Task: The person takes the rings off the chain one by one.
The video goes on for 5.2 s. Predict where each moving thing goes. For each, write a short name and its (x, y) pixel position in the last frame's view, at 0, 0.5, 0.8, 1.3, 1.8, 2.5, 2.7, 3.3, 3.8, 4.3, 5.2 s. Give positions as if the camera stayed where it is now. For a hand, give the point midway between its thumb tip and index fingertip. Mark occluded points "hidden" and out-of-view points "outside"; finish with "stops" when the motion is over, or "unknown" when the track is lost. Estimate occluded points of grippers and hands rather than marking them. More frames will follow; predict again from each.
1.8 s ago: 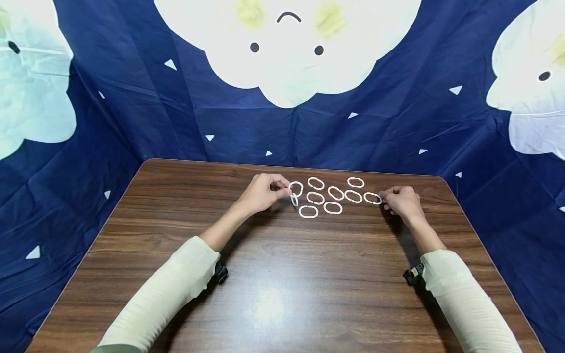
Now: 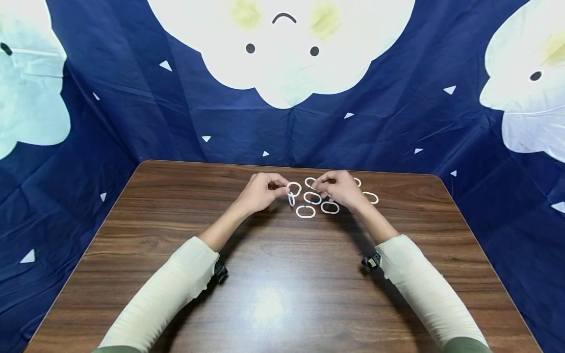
right hand: (307, 186) (298, 186) (295, 186) (291, 186) (289, 187) (291, 185) (291, 185) stops

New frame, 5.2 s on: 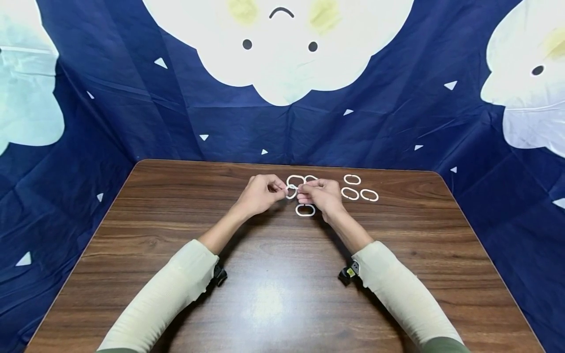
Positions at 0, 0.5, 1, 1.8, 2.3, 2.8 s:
white plastic oval ring: (296, 181) (294, 181) (297, 182) (292, 189) stops
white plastic oval ring: (290, 192) (290, 191) (288, 194) (279, 200) stops
left hand: (279, 192) (278, 192) (275, 193) (264, 198) (262, 198) (256, 195)

